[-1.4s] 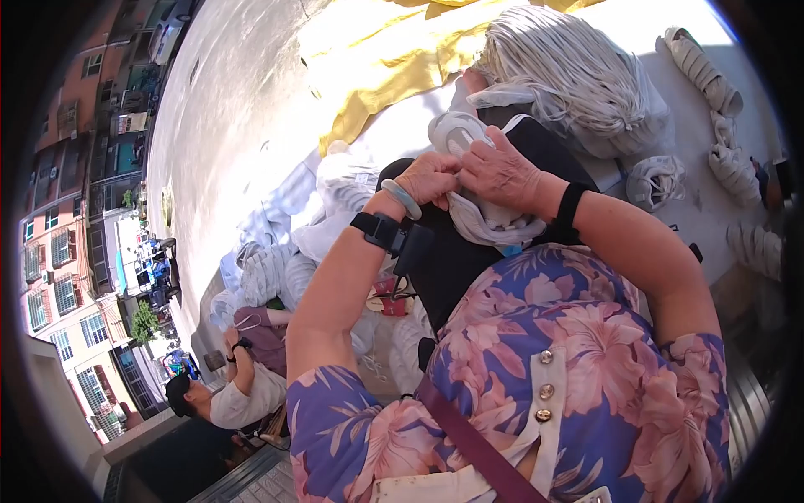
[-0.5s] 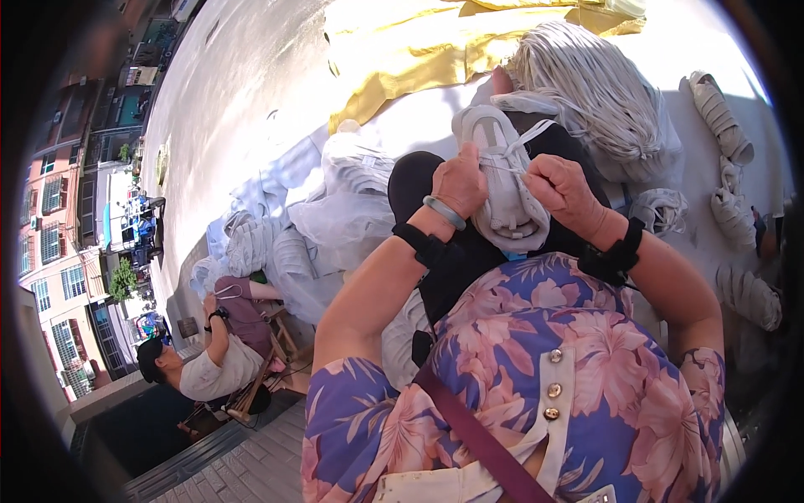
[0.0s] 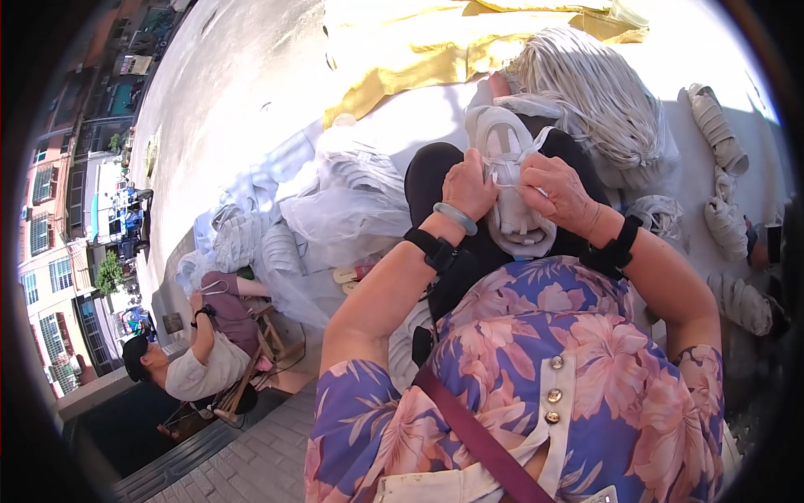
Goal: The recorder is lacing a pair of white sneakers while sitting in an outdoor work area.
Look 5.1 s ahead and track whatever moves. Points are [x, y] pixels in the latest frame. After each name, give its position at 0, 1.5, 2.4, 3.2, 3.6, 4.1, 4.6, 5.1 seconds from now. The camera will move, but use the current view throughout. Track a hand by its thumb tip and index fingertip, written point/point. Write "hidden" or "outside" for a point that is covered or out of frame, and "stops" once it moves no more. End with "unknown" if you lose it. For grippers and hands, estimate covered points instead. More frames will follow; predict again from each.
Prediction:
flat white shoelace: [510, 163] [518, 164] [512, 161] [511, 160] [533, 199] [527, 174] [516, 165] [525, 156]
left hand: [488, 177]/[476, 163] [479, 151]/[484, 139] [472, 145]/[474, 140] [459, 123]/[461, 116] [496, 167]/[494, 159] [501, 154]/[480, 143] [512, 172]/[467, 123] [515, 168]/[475, 117]
right hand: [528, 188]/[529, 187] [536, 227]/[557, 204] [544, 227]/[554, 205] [532, 205]/[539, 201] [616, 315]/[617, 307] [547, 186]/[556, 173] [520, 187]/[522, 161] [534, 175]/[539, 163]

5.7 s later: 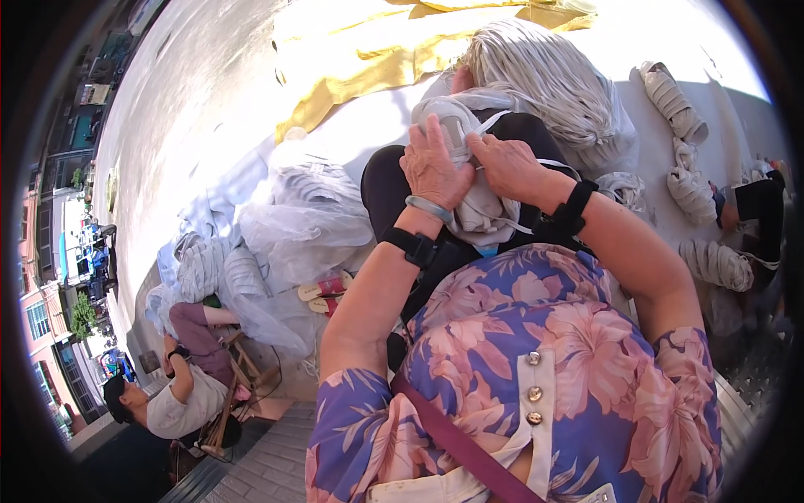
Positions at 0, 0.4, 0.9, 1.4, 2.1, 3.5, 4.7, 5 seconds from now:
flat white shoelace: [474, 141] [476, 139] [473, 148] [471, 148] [480, 139] [386, 164] [454, 155] [450, 157]
left hand: [467, 158]/[429, 116] [464, 159]/[428, 115] [464, 159]/[430, 116] [460, 156]/[434, 111] [471, 157]/[471, 156] [173, 268]/[185, 270] [459, 157]/[442, 135] [456, 158]/[442, 137]
right hand: [486, 162]/[481, 149] [486, 162]/[486, 151] [487, 164]/[486, 153] [493, 157]/[485, 154] [488, 150]/[483, 152] [476, 149]/[475, 147] [457, 151]/[436, 162] [459, 145]/[441, 168]

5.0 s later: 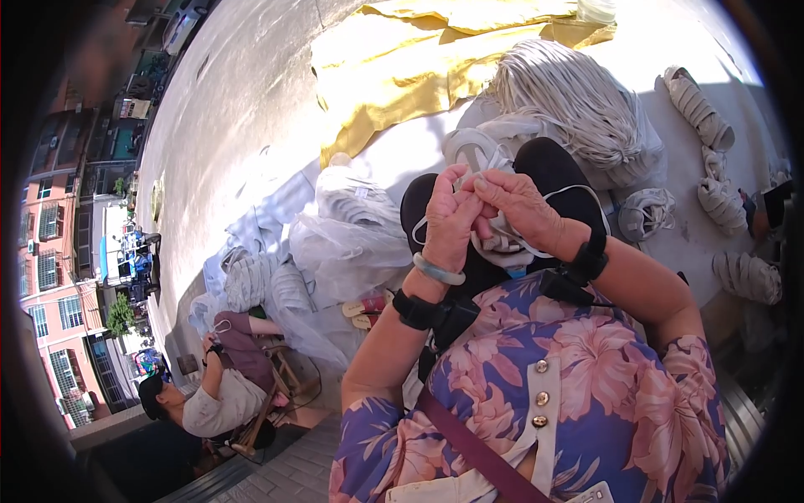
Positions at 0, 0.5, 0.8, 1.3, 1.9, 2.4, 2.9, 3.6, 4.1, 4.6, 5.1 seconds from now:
flat white shoelace: [475, 189] [502, 177] [516, 122] [546, 99] [575, 206] [532, 210] [523, 206] [520, 205] [510, 195] stops
left hand: [480, 189]/[469, 169] [471, 151]/[474, 139] [481, 151]/[484, 141] [481, 147]/[483, 138] [557, 230]/[549, 230] [539, 255]/[524, 262] [539, 249]/[526, 265] [535, 243]/[523, 262] [527, 220]/[523, 238] stops
right hand: [481, 178]/[467, 199] [522, 50]/[500, 91] unknown

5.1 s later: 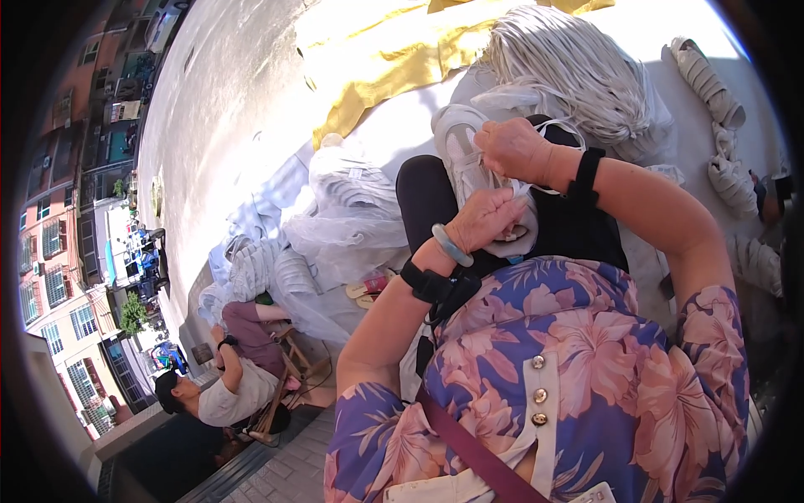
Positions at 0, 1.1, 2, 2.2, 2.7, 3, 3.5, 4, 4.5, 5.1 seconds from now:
flat white shoelace: [499, 176] [510, 175] [503, 202] [509, 206] [506, 205] [496, 189] [479, 181] [485, 179] [485, 179] [474, 183]
left hand: [523, 204]/[515, 221] [556, 232]/[536, 252] [576, 301]/[567, 291] [574, 318]/[572, 308] [542, 284]/[529, 275] [490, 275]/[483, 257] [337, 250]/[337, 248] [458, 212]/[460, 188] [431, 227]/[427, 230] [288, 318]/[287, 316]
right hand: [489, 161]/[487, 153] [466, 131]/[482, 112] [495, 212]/[477, 190] [491, 208]/[473, 193] [540, 219]/[538, 212] [595, 213]/[596, 205] [661, 171]/[657, 164] [537, 189]/[525, 180] [576, 165]/[574, 160] [743, 146]/[744, 137]

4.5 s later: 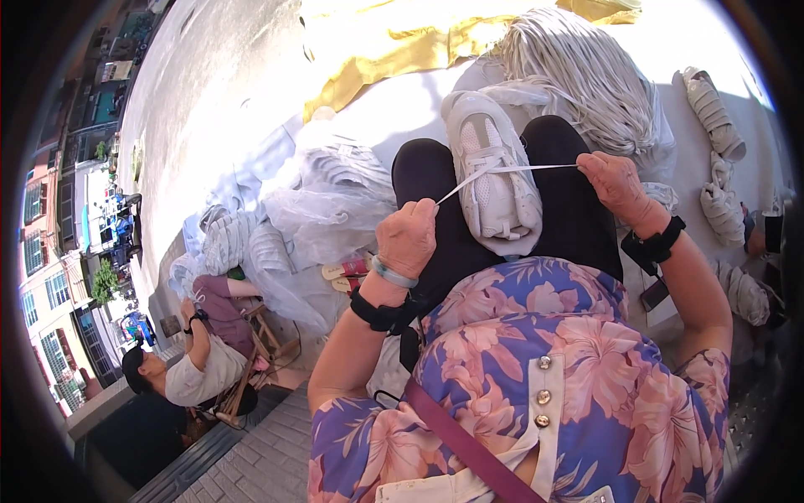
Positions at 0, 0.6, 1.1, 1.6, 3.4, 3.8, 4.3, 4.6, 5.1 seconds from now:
flat white shoelace: [495, 169] [484, 170] [488, 175] [494, 174] [478, 165] [472, 171] [469, 173] [470, 155] [469, 154]
left hand: [432, 211]/[427, 214] [262, 296]/[261, 294] [277, 277]/[282, 287] [499, 213]/[492, 218] [440, 180]/[446, 181] [448, 191]/[455, 194] [461, 178]/[465, 187] [460, 159]/[464, 168] [465, 157]/[459, 167]
right hand: [588, 169]/[586, 164] [743, 181]/[745, 172] [706, 184]/[704, 196] [526, 169]/[523, 176] [481, 208]/[479, 206] [482, 208]/[496, 218] [506, 188]/[495, 177] [501, 165]/[483, 149] [498, 167]/[482, 149]

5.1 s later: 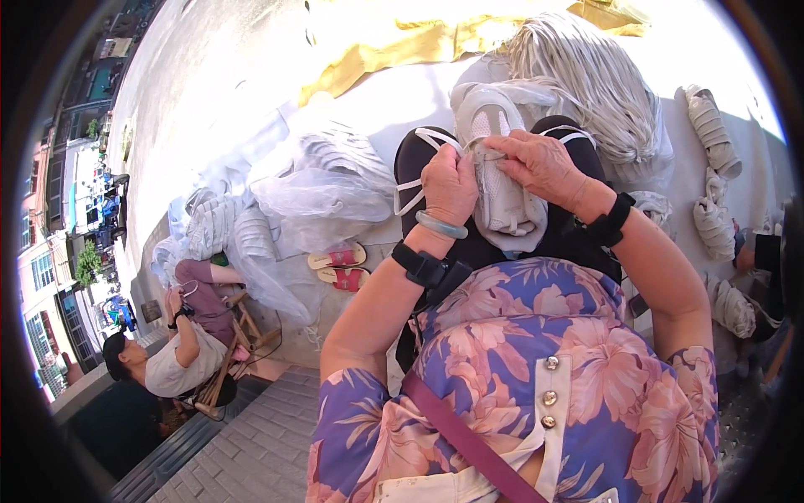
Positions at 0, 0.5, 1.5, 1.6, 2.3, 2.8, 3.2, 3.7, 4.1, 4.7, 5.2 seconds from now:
flat white shoelace: [475, 150] [477, 150] [480, 146] [479, 144] [506, 164] [502, 161] [507, 161] [516, 172] [509, 167] [510, 147] [510, 153]
left hand: [470, 152]/[462, 162] [493, 187]/[475, 162] [472, 165]/[476, 154] [470, 164]/[473, 152] [467, 167]/[459, 157] [466, 161]/[464, 142] [490, 169]/[487, 177] [469, 174]/[464, 156] [476, 168]/[473, 156] [498, 162]/[495, 155] [500, 157]/[495, 147]
right hand: [504, 165]/[489, 145] [499, 168]/[493, 165] [485, 176]/[485, 174] [490, 182]/[490, 180] [649, 251]/[654, 251] [540, 193]/[533, 173] [529, 185]/[529, 182] [627, 212]/[629, 213] [562, 213]/[575, 192] [517, 175]/[522, 163] [518, 167]/[515, 161]

